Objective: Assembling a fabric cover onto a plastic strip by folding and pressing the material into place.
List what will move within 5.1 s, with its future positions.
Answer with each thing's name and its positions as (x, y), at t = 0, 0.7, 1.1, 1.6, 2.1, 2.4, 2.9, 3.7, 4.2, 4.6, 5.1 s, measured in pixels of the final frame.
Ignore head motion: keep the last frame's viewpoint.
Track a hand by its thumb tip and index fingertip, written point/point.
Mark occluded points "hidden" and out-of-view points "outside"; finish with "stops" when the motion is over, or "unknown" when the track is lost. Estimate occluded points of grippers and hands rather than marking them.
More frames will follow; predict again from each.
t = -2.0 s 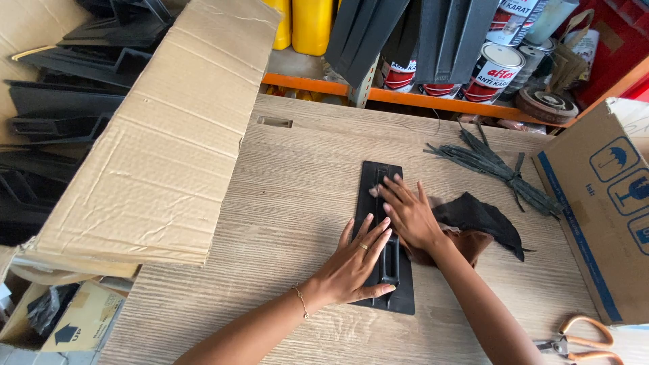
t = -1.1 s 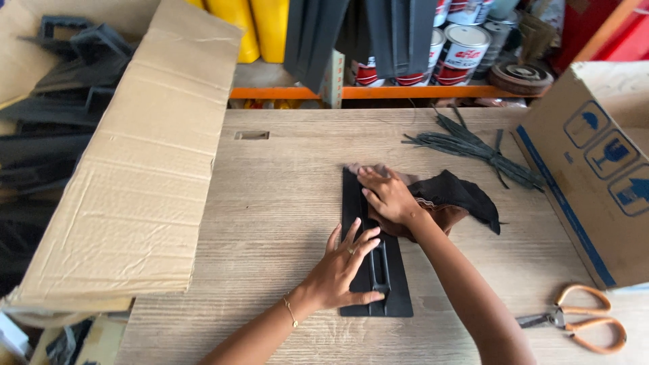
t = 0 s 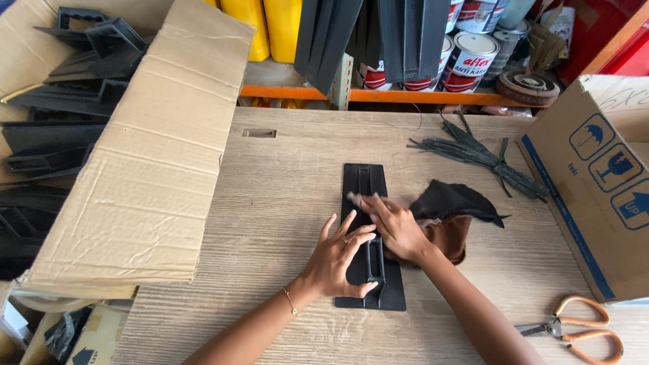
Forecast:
brown and black cloth rag: (446, 221) (430, 201) (430, 197) (427, 200) (424, 199) (423, 199) (428, 204) (427, 203) (428, 208) (426, 199) (420, 210)
black plastic trowel: (369, 235) (366, 239) (366, 244) (365, 247) (362, 247) stops
left hand: (375, 288)/(373, 238) (371, 288)/(372, 239) (372, 298)/(374, 245) (372, 301)/(369, 252) (371, 299)/(369, 250) (370, 300)/(370, 246) (372, 296)/(367, 247) (372, 295)/(368, 243) (371, 299)/(370, 245) stops
right hand: (373, 217)/(365, 199) (361, 187)/(356, 165) (361, 189)/(353, 170) (353, 179)/(354, 159) (348, 170)/(358, 151) (349, 169)/(361, 155) (354, 193)/(359, 177) (356, 185)/(360, 173) (352, 206)/(349, 198) (355, 189)/(346, 170) (364, 229)/(343, 233)

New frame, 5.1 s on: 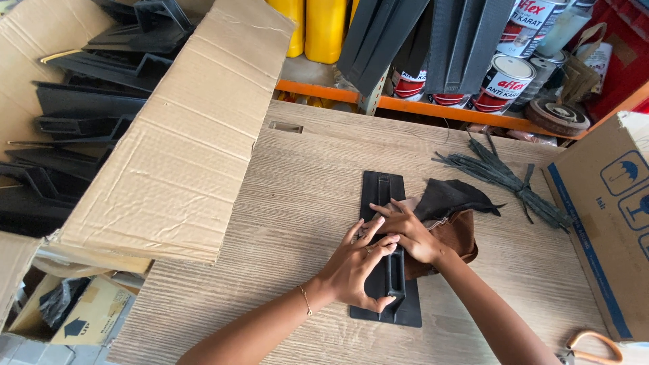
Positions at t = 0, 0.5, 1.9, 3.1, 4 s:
brown and black cloth rag: (447, 220) (448, 209) (481, 281) (461, 283) (461, 283)
bundle of dark plastic ties: (506, 180) (506, 180) (506, 180) (538, 174) (469, 206)
left hand: (392, 303)/(393, 249) (394, 304)/(397, 251) (381, 251)/(380, 239) (548, 215)/(537, 209) (541, 267)/(495, 254)
right hand: (389, 231)/(365, 233) (381, 193)/(368, 172) (432, 260)/(433, 245) (555, 212)/(545, 217) (475, 259)/(485, 248)

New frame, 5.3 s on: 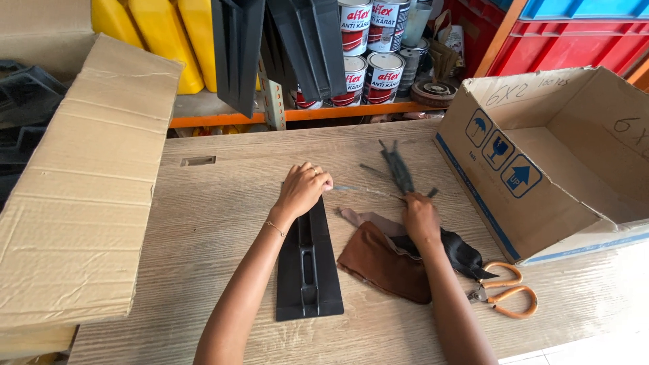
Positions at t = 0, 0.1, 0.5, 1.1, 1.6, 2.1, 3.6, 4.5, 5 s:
single dark plastic tie: (357, 190) (352, 186) (329, 200) (319, 200) (313, 219) (320, 190) (309, 196) (338, 232) (321, 245)
left hand: (328, 190)/(326, 186) (324, 188)/(321, 185) (313, 196)/(313, 195) (304, 199)/(301, 195) (309, 201)/(308, 198) (291, 188)/(293, 191) (306, 187)/(316, 183) (315, 285)/(302, 252) (285, 269)/(284, 242)
right hand: (407, 210)/(403, 200) (411, 210)/(409, 200) (336, 207)/(334, 200) (319, 206)/(322, 201) (315, 206)/(315, 206) (357, 201)/(360, 197) (325, 217)/(318, 213) (374, 230)/(364, 225) (334, 250)/(326, 250)

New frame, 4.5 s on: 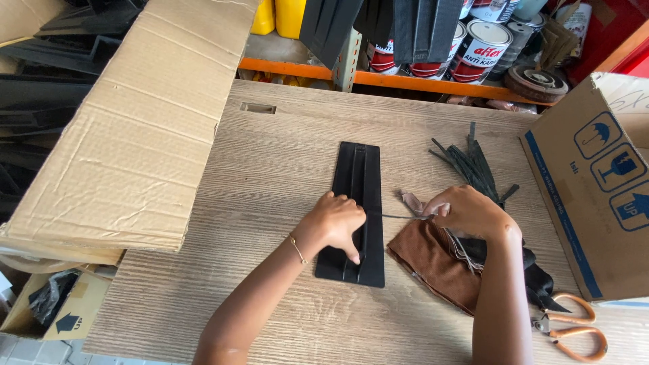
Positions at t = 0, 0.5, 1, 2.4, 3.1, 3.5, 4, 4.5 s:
single dark plastic tie: (393, 216) (372, 225) (357, 223) (367, 196) (369, 194) (367, 195) (372, 196) (372, 203)
left hand: (358, 265)/(350, 227) (329, 239)/(331, 211) (338, 229)/(337, 219) (366, 190)/(367, 188) (375, 191)/(370, 185) (375, 188)/(373, 184) (378, 191)/(378, 186) (383, 201)/(382, 199)
right hand: (435, 223)/(424, 215) (385, 233)/(376, 231) (371, 233)/(365, 238) (366, 205)/(366, 199) (368, 207)/(376, 199) (368, 201)/(373, 197) (383, 188)/(380, 169) (379, 192)/(381, 188)

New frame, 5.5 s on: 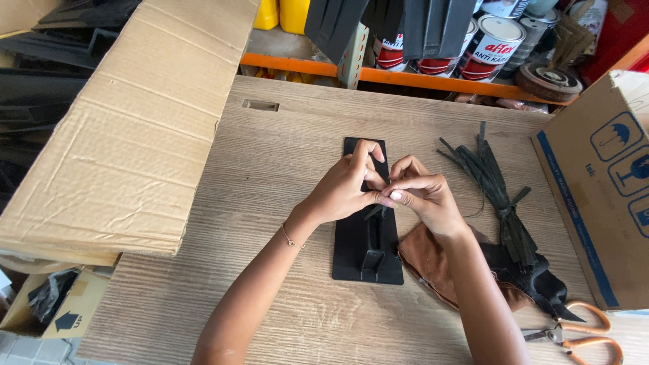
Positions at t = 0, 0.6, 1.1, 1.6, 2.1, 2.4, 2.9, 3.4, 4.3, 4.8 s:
left hand: (394, 204)/(381, 164) (393, 202)/(386, 161) (396, 205)/(389, 165) (389, 194)/(384, 156) (395, 205)/(388, 161) (390, 199)/(390, 155) (393, 203)/(390, 165) (399, 203)/(388, 156) (397, 204)/(388, 163) (380, 202)/(386, 168)
right hand: (388, 196)/(383, 192) (393, 190)/(393, 186) (392, 198)/(385, 195) (387, 186)/(386, 187) (394, 198)/(393, 196) (390, 191)/(396, 195) (395, 197)/(389, 188) (398, 188)/(406, 195) (403, 192)/(400, 192) (387, 213)/(389, 217)

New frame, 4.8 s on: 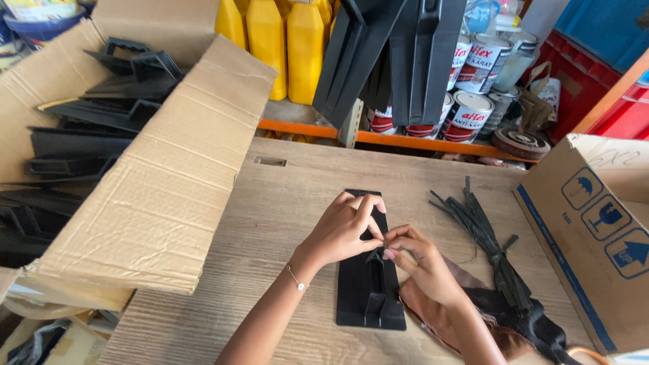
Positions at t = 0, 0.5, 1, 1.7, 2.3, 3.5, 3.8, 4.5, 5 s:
left hand: (379, 242)/(382, 211) (379, 246)/(384, 214) (377, 247)/(384, 217) (376, 242)/(381, 216) (376, 246)/(378, 223) (386, 252)/(384, 233) (388, 247)/(383, 224) (385, 249)/(379, 219) (373, 242)/(374, 217)
right hand: (385, 253)/(387, 257) (382, 257)/(378, 255) (391, 256)/(387, 253) (373, 248)/(387, 231) (376, 254)/(367, 243) (376, 250)/(379, 245) (387, 242)/(392, 229) (392, 237)/(392, 242) (381, 253)/(378, 248)

